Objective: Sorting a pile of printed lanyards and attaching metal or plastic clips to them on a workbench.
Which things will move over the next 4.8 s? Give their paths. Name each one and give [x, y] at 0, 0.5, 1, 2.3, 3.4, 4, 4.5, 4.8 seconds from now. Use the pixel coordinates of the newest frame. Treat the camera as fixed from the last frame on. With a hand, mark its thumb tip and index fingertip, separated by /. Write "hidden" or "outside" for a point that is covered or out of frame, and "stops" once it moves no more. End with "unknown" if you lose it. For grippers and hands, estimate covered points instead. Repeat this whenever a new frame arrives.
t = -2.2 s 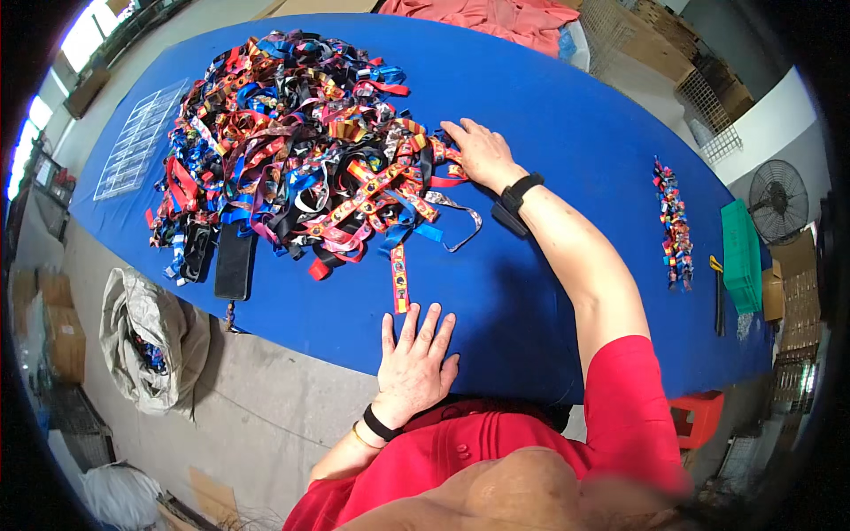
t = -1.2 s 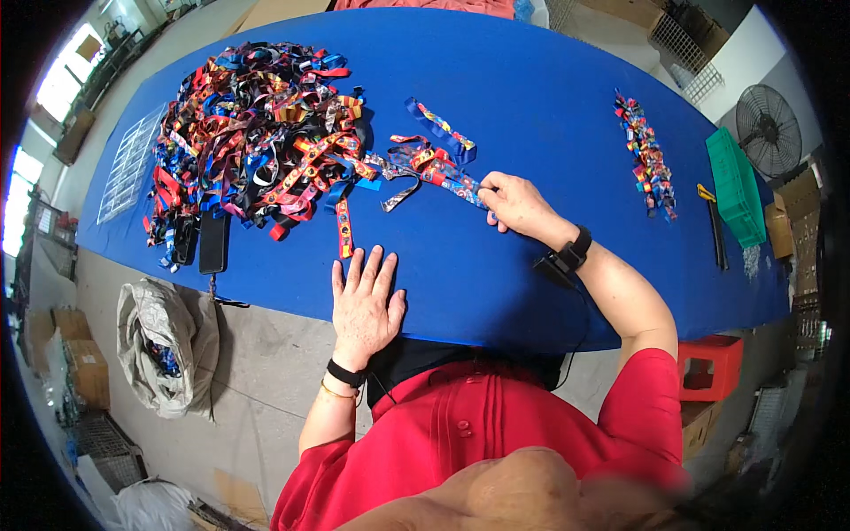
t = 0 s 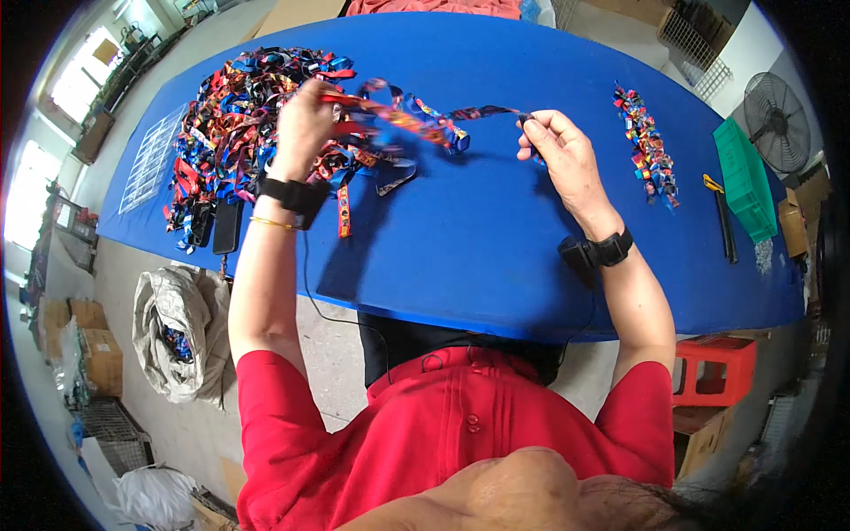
white cartoon lanyard with red back: [372, 110] [301, 163] [347, 156] [415, 210] [425, 254] [421, 254] [409, 256] [403, 269]
light blue patterned lanyard: [432, 119] hidden hidden [480, 219] [463, 246] stops
red and yellow printed lanyard: [414, 126] [327, 157] [353, 146] [483, 195] [492, 227] stops
dark blue and red patterned lanyard: [475, 114] [443, 170] [434, 166] [452, 170] [477, 190] stops
left hand: [326, 101]/[331, 90] [263, 146]/[258, 144] [354, 144]/[354, 143] [326, 221]/[332, 213] [331, 282]/[346, 273] [326, 278]/[336, 264] [309, 278]/[325, 265] [316, 278]/[331, 263]
right hand: [529, 122]/[520, 126] [519, 168]/[515, 173] [463, 180]/[462, 150] [514, 203]/[512, 196] [474, 239]/[471, 233] [470, 243]/[468, 237] [450, 255]/[446, 246] [435, 259]/[431, 250]

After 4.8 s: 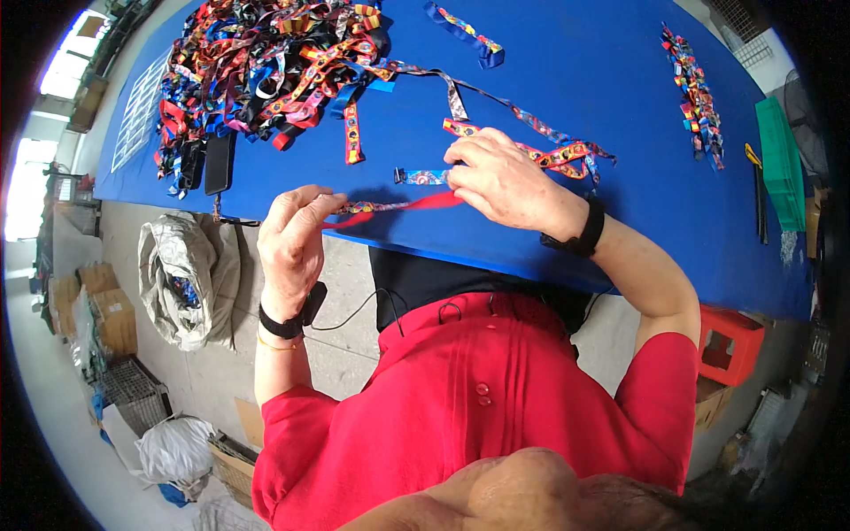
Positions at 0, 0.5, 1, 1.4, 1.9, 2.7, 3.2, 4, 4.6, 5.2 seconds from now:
white cartoon lanyard with red back: [425, 202] [412, 204] [464, 192] [484, 215] [512, 224] stops
left hand: [320, 215]/[337, 197] [328, 210]/[347, 193] [331, 205]/[352, 182] [347, 209]/[361, 193] [355, 198]/[349, 188] [396, 207]/[376, 169] [404, 204]/[388, 167] [385, 205]/[374, 173] [373, 205]/[362, 173] [381, 202]/[368, 177]
right hand: [463, 191]/[458, 180] [450, 199]/[445, 190] [600, 195]/[587, 186] [617, 246]/[604, 234] [633, 257]/[624, 245] [615, 238]/[639, 209] [621, 237]/[639, 207] [646, 244]/[663, 223] stops

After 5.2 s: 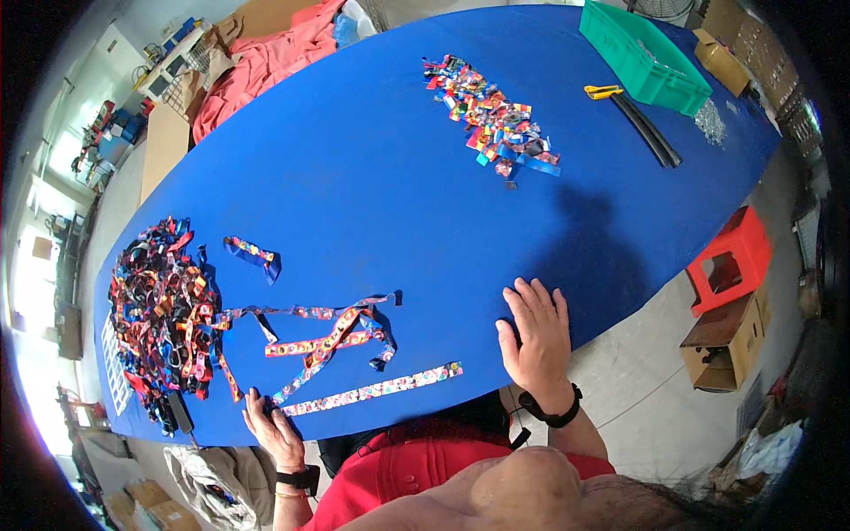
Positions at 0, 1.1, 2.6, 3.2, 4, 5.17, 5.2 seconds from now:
red and yellow printed lanyard: [332, 341] [332, 341] [306, 348] [308, 338] [301, 336] [280, 352] [280, 352]
left hand: [274, 412]/[260, 396] [266, 404]/[259, 399] [291, 346]/[283, 339] [291, 336]/[289, 326] [263, 339]/[260, 335] [229, 342]/[231, 341] [230, 341]/[231, 341]
right hand: [504, 324]/[512, 292] [522, 305]/[524, 277] [414, 317]/[411, 301] [347, 304]/[344, 295] [400, 275]/[413, 230] [412, 292]/[409, 291] [413, 292]/[409, 292]

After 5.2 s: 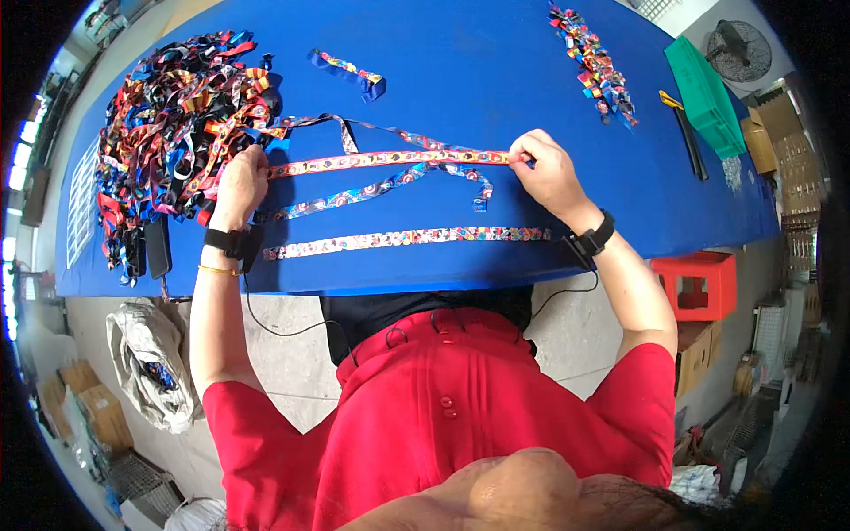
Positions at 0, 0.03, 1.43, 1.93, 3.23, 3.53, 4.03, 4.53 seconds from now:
light blue patterned lanyard: [385, 186] [385, 186] [411, 202] stops
white-grey printed lanyard with black back: [345, 134] [345, 134] [345, 134] [345, 134] [388, 137] [412, 142] [383, 144] [381, 145]
left hand: [260, 164]/[262, 164] [261, 164]/[262, 165] [287, 212]/[285, 199] [289, 156]/[288, 148] [388, 131]/[390, 126] [400, 137]/[402, 131] [307, 149]/[310, 146] [254, 148]/[261, 143]
right hand: [517, 159]/[517, 156] [518, 159]/[517, 157] [550, 197]/[543, 194] [549, 166]/[547, 162] [458, 156]/[463, 131] [425, 148]/[432, 146] [471, 143]/[475, 146] [498, 148]/[506, 153]

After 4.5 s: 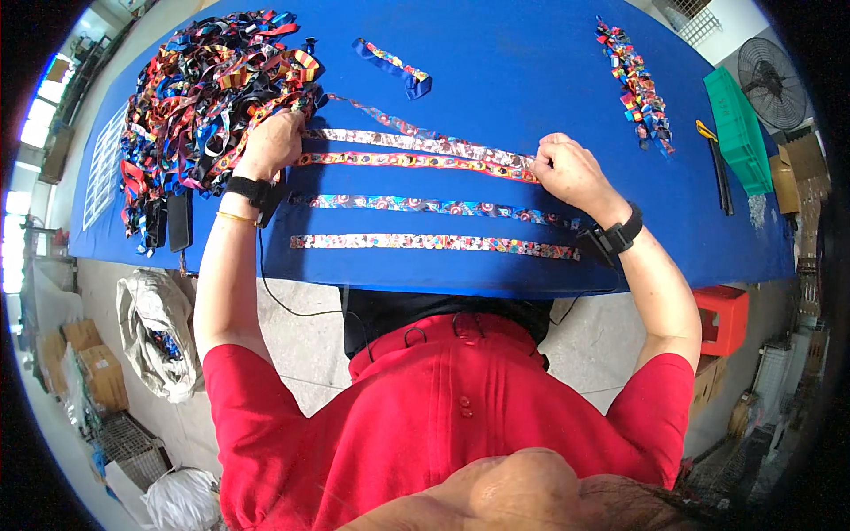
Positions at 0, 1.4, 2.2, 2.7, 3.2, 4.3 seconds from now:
white-grey printed lanyard with black back: [418, 143] [436, 149] stops
dark blue and red patterned lanyard: [428, 134] [451, 116] [445, 122] [448, 129] stops
multicolour cartoon lanyard with blue back: [396, 65] [396, 65] [396, 65] [399, 61] [409, 65] [459, 103]
left hand: [289, 132]/[296, 127] [321, 115]/[321, 108] [320, 122]/[308, 120] [398, 92]/[399, 78] [425, 89]/[424, 82] [364, 94]/[365, 81]
right hand: [537, 161]/[544, 167] [575, 140]/[565, 134] [573, 145]/[570, 138] [563, 143]/[571, 137] [535, 147]/[535, 123] [549, 103]/[547, 102]

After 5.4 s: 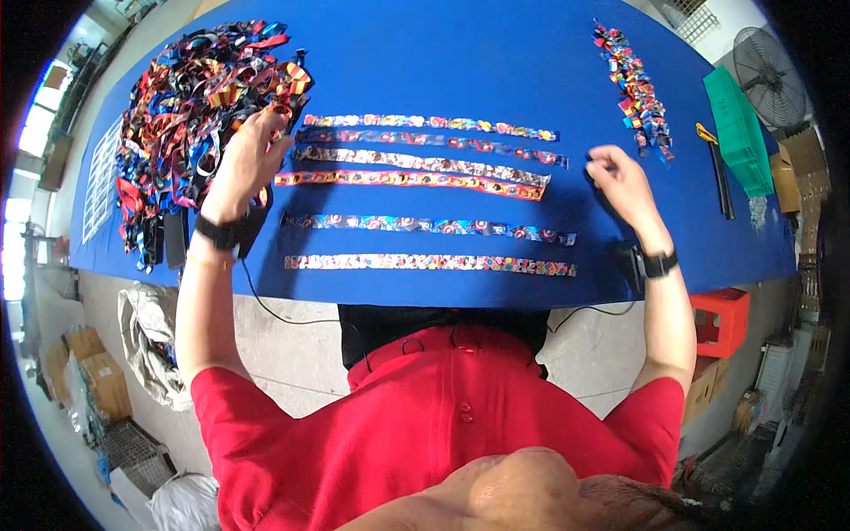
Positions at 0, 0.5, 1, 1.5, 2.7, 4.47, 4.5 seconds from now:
left hand: [288, 142]/[283, 125] [324, 270]/[294, 239] [317, 259]/[286, 233] [324, 255]/[296, 225] unknown
right hand: [589, 169]/[591, 157] [591, 253]/[601, 227] [592, 247]/[601, 224] [589, 249]/[597, 229] [586, 252]/[598, 231] [551, 217]/[558, 191] [550, 217]/[559, 191]

